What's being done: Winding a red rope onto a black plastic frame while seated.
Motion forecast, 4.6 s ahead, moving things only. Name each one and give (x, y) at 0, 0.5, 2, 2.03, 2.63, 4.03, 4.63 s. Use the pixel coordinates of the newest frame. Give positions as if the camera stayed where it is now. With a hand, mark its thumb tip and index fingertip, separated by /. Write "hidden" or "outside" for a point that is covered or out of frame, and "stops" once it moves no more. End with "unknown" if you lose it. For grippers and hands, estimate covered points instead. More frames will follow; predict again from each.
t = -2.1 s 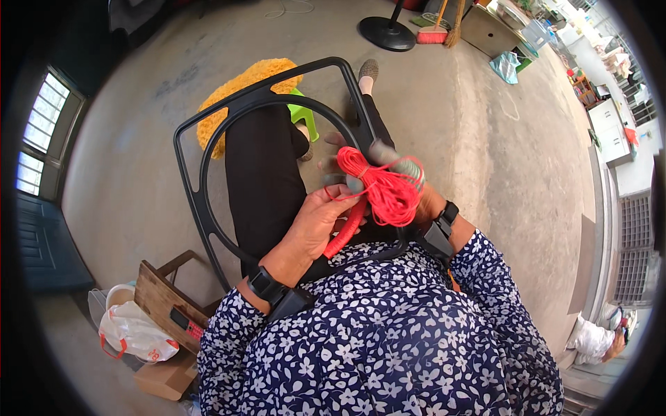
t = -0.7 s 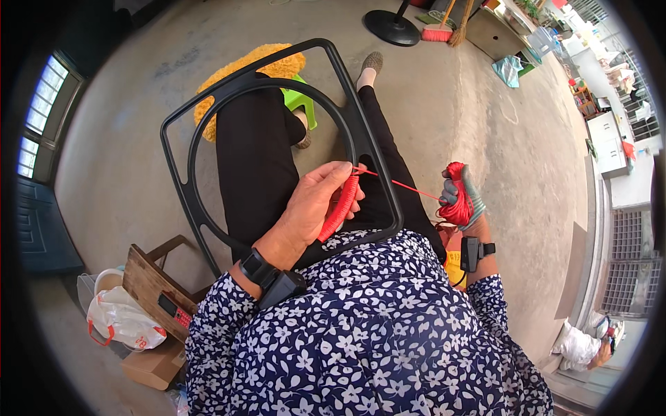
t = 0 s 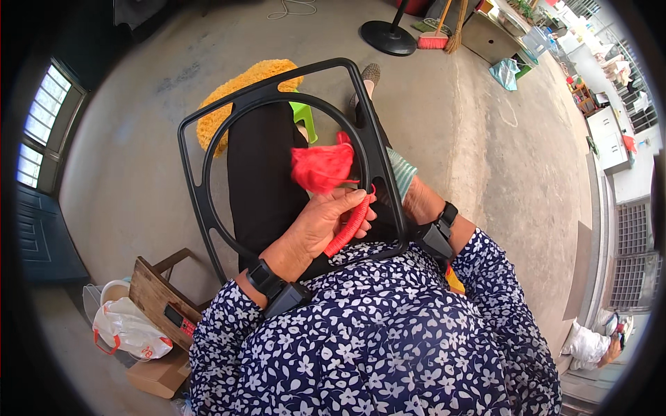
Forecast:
black plastic frame: (369, 140) (352, 134) (363, 138) (364, 136) (372, 132) (350, 138) (351, 141)
red rope bundle: (323, 165) (377, 211) (428, 177) (424, 171) (385, 189) (443, 198) (471, 192)
left hand: (359, 191)/(371, 200) (347, 184)/(353, 189) (354, 184)/(360, 195) (354, 185)/(361, 196) (360, 190)/(368, 191) (342, 179)/(354, 186) (349, 186)/(361, 197)
right hand: (366, 141)/(352, 147) (368, 190)/(363, 185) (440, 154)/(431, 157) (430, 151)/(428, 150) (386, 143)/(347, 153) (448, 183)/(436, 172) (480, 181)/(474, 180)

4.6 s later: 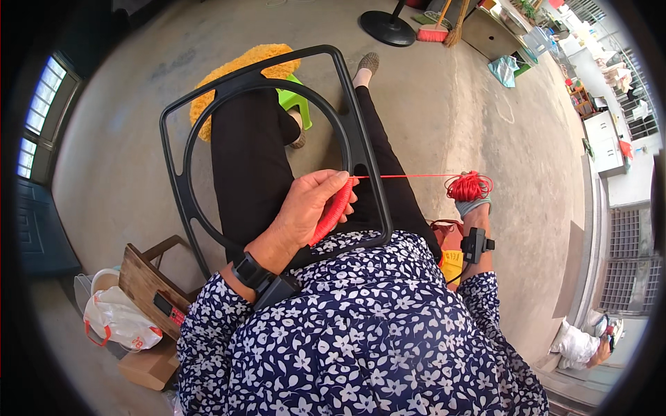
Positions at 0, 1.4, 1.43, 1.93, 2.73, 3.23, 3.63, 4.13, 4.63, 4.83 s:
black plastic frame: (351, 127) (358, 128) (357, 129) (352, 124) (374, 132) (355, 119) (355, 122) (353, 123) (356, 122) (374, 133)
red rope bundle: (468, 187) (353, 215) (352, 216) (445, 184) (326, 163) (362, 184) (361, 201) (428, 200) (408, 162) (334, 139)
left hand: (346, 173)/(357, 184) (346, 172)/(347, 181) (345, 172)/(347, 182) (341, 168)/(348, 181) (350, 183)/(359, 188) (340, 172)/(349, 174) (342, 170)/(348, 175) (344, 167)/(351, 176) (344, 167)/(348, 176) (356, 174)/(360, 184)
right hand: (478, 177)/(472, 175) (358, 202)/(360, 187) (355, 204)/(359, 188) (462, 159)/(443, 161) (368, 127)/(350, 134) (363, 181)/(362, 170) (362, 183)/(358, 172) (434, 181)/(418, 173) (412, 142)/(413, 141) (372, 119)/(364, 119)

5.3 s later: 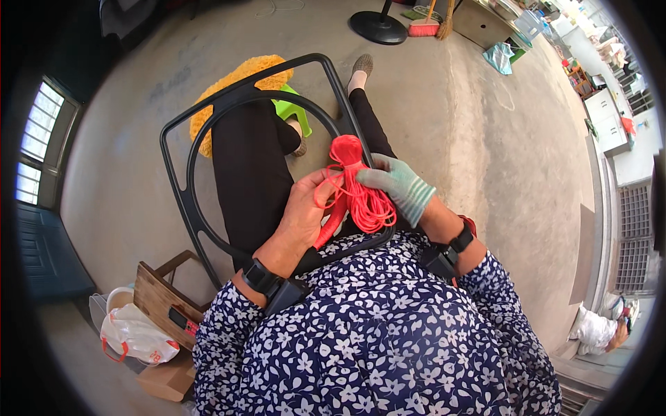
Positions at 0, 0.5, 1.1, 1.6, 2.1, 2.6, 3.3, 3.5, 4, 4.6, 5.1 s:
black plastic frame: (344, 124) (347, 131) (352, 130) (349, 134) (341, 128) (334, 121) (339, 83) (323, 65) (246, 76) (264, 63) (266, 59)
red rope bundle: (360, 186) (359, 216) (447, 169) (400, 192) (393, 186) (398, 180) (433, 154) (421, 114) (354, 111) (376, 99) (376, 98)
left hand: (335, 175)/(343, 174) (342, 177)/(345, 184) (344, 174)/(351, 186) (340, 175)/(356, 184) (340, 181)/(354, 187) (329, 174)/(347, 188) (363, 153)/(369, 164) (366, 133)/(366, 136) (323, 108)/(327, 104) (329, 114)/(335, 111) (333, 106)/(338, 106)
right hand: (356, 175)/(351, 167) (359, 205)/(360, 199) (458, 138)/(448, 135) (379, 195)/(382, 188) (373, 197)/(376, 182) (374, 198)/(387, 186) (409, 154)/(404, 145) (398, 121)/(391, 113) (322, 110)/(325, 106) (346, 99)/(340, 95) (341, 94)/(341, 91)

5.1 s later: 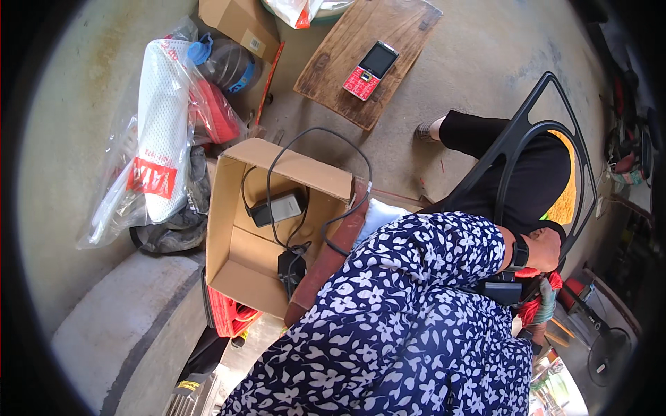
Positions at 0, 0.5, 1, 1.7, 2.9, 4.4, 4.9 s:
black plastic frame: (573, 232) (571, 244) (574, 228) (564, 233) (562, 237) stops
gray power bank with black cable: (279, 210) (279, 210) (279, 210) (279, 210) (280, 211) (271, 200) (277, 194)
left hand: (535, 262)/(533, 265) (538, 268)/(532, 277) (548, 270)/(553, 263) (258, 227)/(259, 242) (278, 200)/(274, 202) (258, 215)/(257, 220) (277, 211)/(260, 188)

